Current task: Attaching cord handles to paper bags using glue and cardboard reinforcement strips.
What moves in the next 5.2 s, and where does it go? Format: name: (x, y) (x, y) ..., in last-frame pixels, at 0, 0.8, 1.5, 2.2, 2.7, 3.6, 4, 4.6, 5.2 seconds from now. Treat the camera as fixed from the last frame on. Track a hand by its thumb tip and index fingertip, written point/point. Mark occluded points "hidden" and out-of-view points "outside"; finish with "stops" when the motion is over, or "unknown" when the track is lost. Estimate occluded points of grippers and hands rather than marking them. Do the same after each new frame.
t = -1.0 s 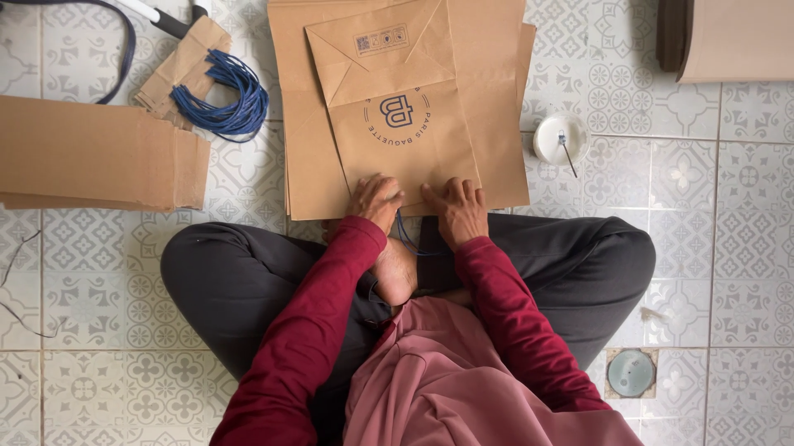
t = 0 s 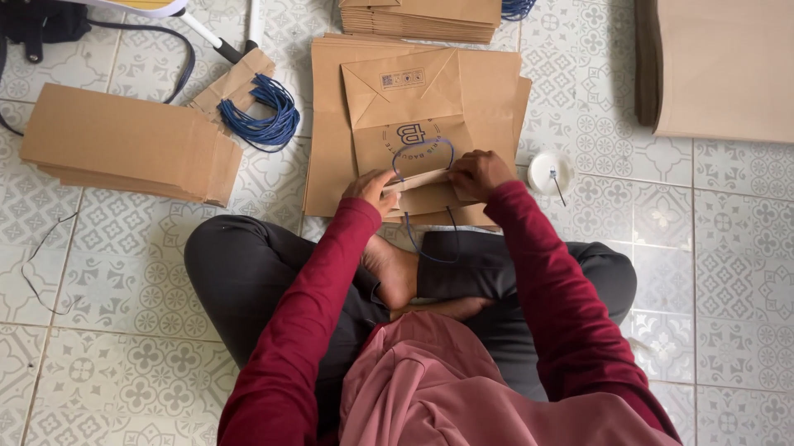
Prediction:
left hand: (392, 191)/(400, 173) (386, 172)/(392, 162) (385, 170)/(394, 164) (399, 171)/(405, 166) (404, 175)/(407, 173) (388, 177)/(398, 170) (380, 175)/(385, 180) stops
right hand: (447, 174)/(454, 177) (452, 179)/(460, 174) (455, 175)/(461, 169) (437, 178)/(437, 156) (424, 170)/(427, 170) (456, 179)/(464, 175) (454, 178)/(460, 175) (455, 179)/(459, 176) (469, 182)/(468, 169)

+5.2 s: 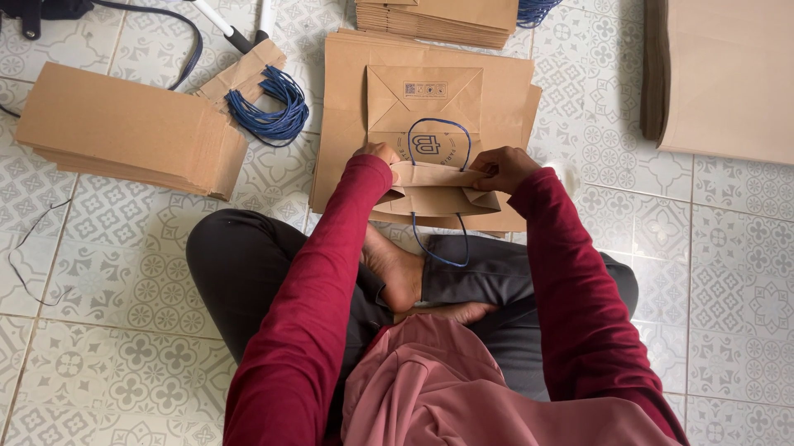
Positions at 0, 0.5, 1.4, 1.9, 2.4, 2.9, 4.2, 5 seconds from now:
left hand: (389, 175)/(391, 182) (388, 176)/(396, 168) (385, 174)/(395, 173) (388, 179)/(393, 184) (396, 200)/(403, 197) (401, 226)/(413, 197) (425, 192)/(417, 159) (422, 191)/(416, 159)
right hand: (475, 186)/(475, 173) (471, 184)/(474, 177) (471, 181)/(472, 179) (463, 188)/(467, 190) (459, 200)/(442, 190) (455, 223)/(434, 192) (395, 195)/(389, 163) (423, 192)/(429, 159)

